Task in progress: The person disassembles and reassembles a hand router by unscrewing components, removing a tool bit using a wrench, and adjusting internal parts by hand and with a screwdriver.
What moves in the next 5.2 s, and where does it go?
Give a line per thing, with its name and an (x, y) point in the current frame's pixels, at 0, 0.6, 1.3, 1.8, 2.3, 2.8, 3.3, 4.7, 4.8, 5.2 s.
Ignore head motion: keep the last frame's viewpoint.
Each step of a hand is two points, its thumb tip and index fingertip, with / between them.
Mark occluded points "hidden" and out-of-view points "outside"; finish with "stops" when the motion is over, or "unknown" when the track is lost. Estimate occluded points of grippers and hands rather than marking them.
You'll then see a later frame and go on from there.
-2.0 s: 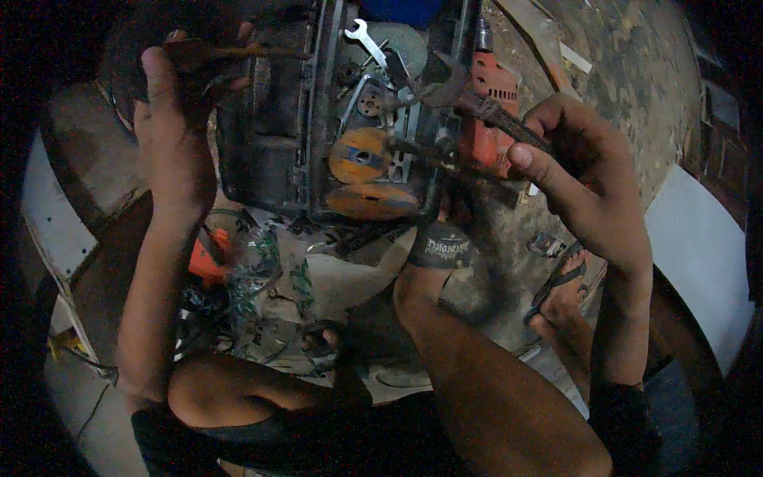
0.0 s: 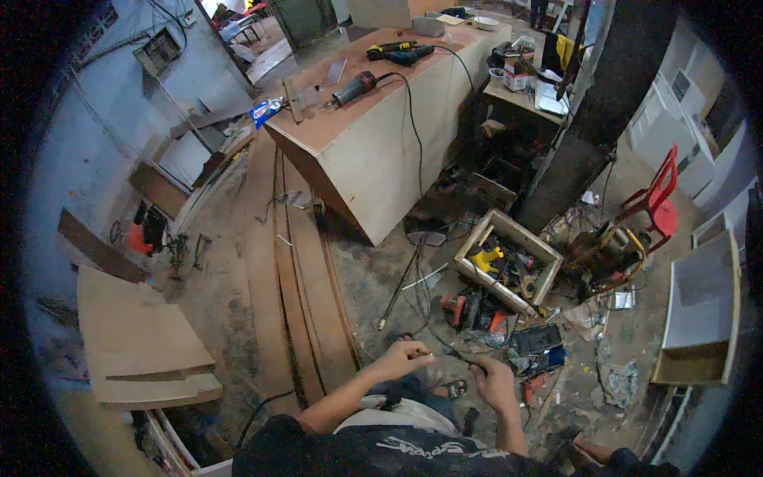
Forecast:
dark rusty open-end wrench: (467, 359) (362, 241) (359, 111) (356, 116) (362, 109) (369, 96) (346, 99) (346, 110) (350, 119) (365, 114)
shiny silver combination wrench: (438, 354) (349, 234) (347, 108) (348, 112) (352, 113) (355, 108) (333, 100) (325, 104) (315, 98) (323, 108)
left hand: (431, 354)/(425, 360) (338, 238)/(343, 236) (317, 107)/(293, 104) (327, 107)/(313, 106) (339, 108)/(336, 105) (334, 110)/(333, 100) (325, 96)/(325, 93) (313, 91)/(324, 91) (306, 93)/(317, 92) (320, 103)/(329, 106)
right hand: (474, 368)/(475, 364) (355, 248)/(364, 252) (349, 112)/(356, 110) (350, 119)/(351, 112) (353, 114)/(358, 112) (358, 103)/(364, 106) (339, 100)/(348, 101) (334, 115)/(340, 118) (341, 122)/(347, 123) (360, 117)/(366, 114)

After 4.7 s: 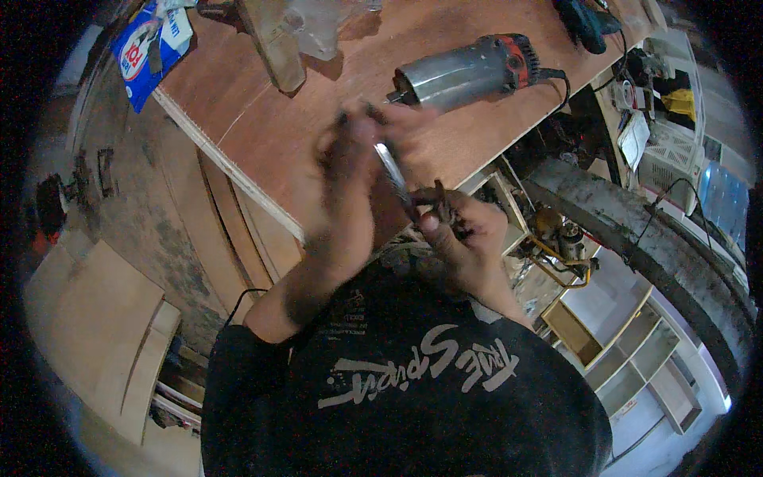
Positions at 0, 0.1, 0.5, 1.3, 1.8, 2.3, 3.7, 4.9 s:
dark rusty open-end wrench: (448, 212) (446, 234) (476, 213) (471, 184) (454, 170) (407, 170) (463, 135) (425, 147)
shiny silver combination wrench: (392, 173) (360, 146) (377, 170) (423, 183) (393, 164) (376, 194) (409, 170) (375, 173)
left hand: (357, 120)/(400, 115) (314, 94)/(361, 88) (364, 131)/(391, 143) (448, 196)/(441, 183) (453, 175)/(443, 146) (371, 90)/(393, 121) (397, 144)/(399, 101) (372, 148)/(360, 91)
right hand: (415, 226)/(420, 212) (422, 241)/(428, 218) (466, 229)/(476, 205) (473, 165)/(460, 169) (457, 177)/(446, 170) (420, 220)/(429, 215) (481, 152)/(495, 152) (432, 183)/(453, 155)

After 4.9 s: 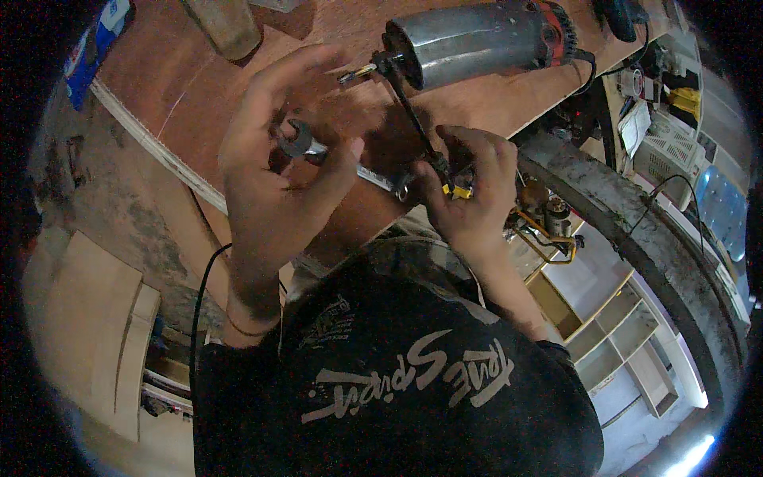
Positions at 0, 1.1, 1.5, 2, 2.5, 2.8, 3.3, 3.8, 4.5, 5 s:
dark rusty open-end wrench: (416, 124) (430, 112) (434, 113) (424, 126) (404, 109) (432, 177) (426, 171) (412, 138) stops
shiny silver combination wrench: (352, 167) (452, 104) (451, 102) (446, 119) (436, 121) (435, 125) (435, 141) (454, 159) (453, 140) (456, 127)
left hand: (348, 131)/(331, 54) (422, 115)/(370, 35) (425, 132)/(399, 60) (452, 143)/(419, 44) (446, 181)/(473, 168) (437, 153)/(456, 149) (413, 76)/(390, 36) (421, 160)/(340, 103) (430, 150)/(371, 94) (435, 158)/(373, 100)
right hand: (423, 169)/(452, 136) (463, 112)/(476, 114) (459, 118)/(469, 119) (459, 142)/(468, 126) (462, 200)/(484, 167) (459, 194)/(470, 191) (450, 197)/(467, 201) (476, 215)/(507, 225) (467, 203)/(497, 216) (477, 181)/(507, 201)

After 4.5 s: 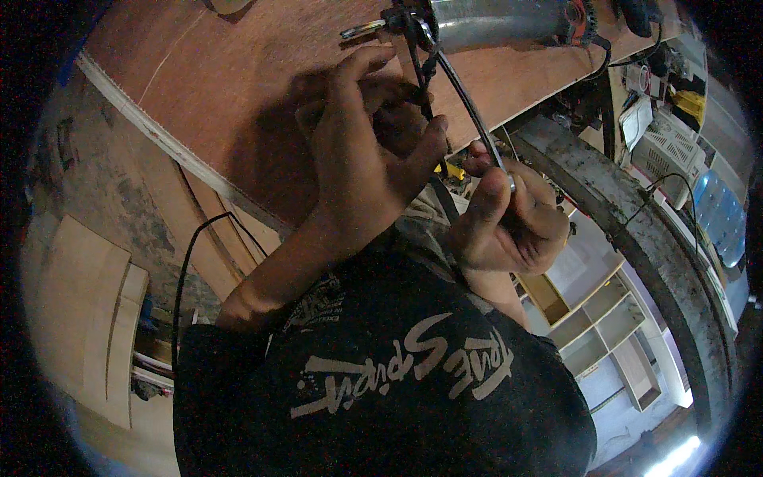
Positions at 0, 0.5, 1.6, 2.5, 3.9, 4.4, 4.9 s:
silver and red hand router: (501, 20) (501, 20) (501, 20) (500, 0) (522, 5) (524, 1) outside
dark rusty open-end wrench: (424, 101) (427, 101) (465, 84) (461, 96) (391, 100) (390, 100) (384, 93)
shiny silver combination wrench: (470, 107) (477, 93) (495, 17) outside (502, 41) (502, 25) outside
left hand: (441, 118)/(383, 55) (449, 125)/(385, 60) (524, 171)/(451, 105) (450, 96)/(422, 23) (412, 13)/(400, 8) (405, 12)/(395, 13) outside
right hand: (482, 174)/(511, 191) (497, 151)/(526, 174) (529, 20)/(536, 15) outside (535, 58)/(530, 51) (527, 31)/(524, 28) outside

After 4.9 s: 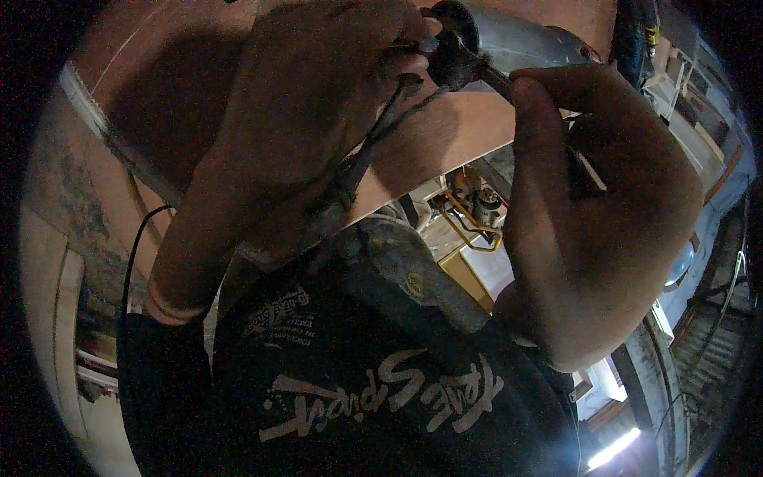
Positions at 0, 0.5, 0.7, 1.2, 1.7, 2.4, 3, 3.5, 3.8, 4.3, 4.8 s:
silver and red hand router: (515, 44) (511, 29) (525, 35) (515, 44) (513, 49) stops
dark rusty open-end wrench: (371, 143) (359, 122) (371, 118) (370, 131) (346, 141) (339, 153) (380, 121) (363, 132) (381, 147) (427, 137) (538, 75)
shiny silver combination wrench: (507, 87) (522, 58) (529, 68) (489, 84) (456, 115) (439, 118) (420, 92) (416, 117) (412, 111) (386, 147) (421, 100)
left hand: (426, 49)/(410, 35) (439, 27)/(418, 11) (448, 31)/(426, 11) (418, 47)/(399, 24) (415, 48)/(395, 20) (400, 46)/(376, 11) (393, 58)/(392, 8) (358, 171)/(335, 143) (358, 215)/(372, 211) (365, 187)/(344, 129) (397, 130)/(390, 111)
right hand: (527, 85)/(527, 80) (533, 42)/(532, 38) (541, 54)/(541, 51) (513, 96)/(517, 99) (465, 147)/(469, 131) (451, 146)/(454, 133) (418, 114)/(433, 116) (445, 147)/(467, 134) (379, 174)/(384, 167) (426, 159)/(405, 182) (506, 115)/(565, 60)

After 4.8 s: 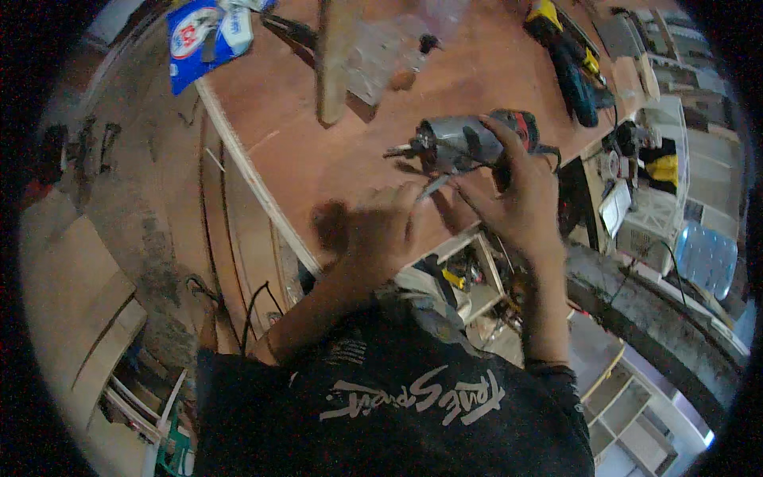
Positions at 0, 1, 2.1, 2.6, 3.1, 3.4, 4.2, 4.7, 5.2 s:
silver and red hand router: (475, 140) (416, 369) (422, 308) (388, 294) hidden hidden (352, 310) stops
dark rusty open-end wrench: (479, 145) hidden hidden hidden hidden hidden hidden (347, 316) (334, 322)
shiny silver combination wrench: (432, 187) hidden hidden hidden hidden hidden hidden (357, 310) (339, 321)
small red lighter: hidden hidden hidden hidden hidden (465, 447) (377, 325) (366, 308) (367, 314)
left hand: (420, 208)/(415, 198) (448, 164)/(445, 143) (618, 42)/(621, 37) unknown
right hand: (474, 178)/(488, 129) (393, 369)/(428, 362) (410, 315)/(420, 316) (378, 303)/(392, 307) (326, 339)/(335, 344) (295, 355)/(295, 361) (356, 305)/(346, 310) (347, 319)/(342, 315) (335, 318)/(331, 312)

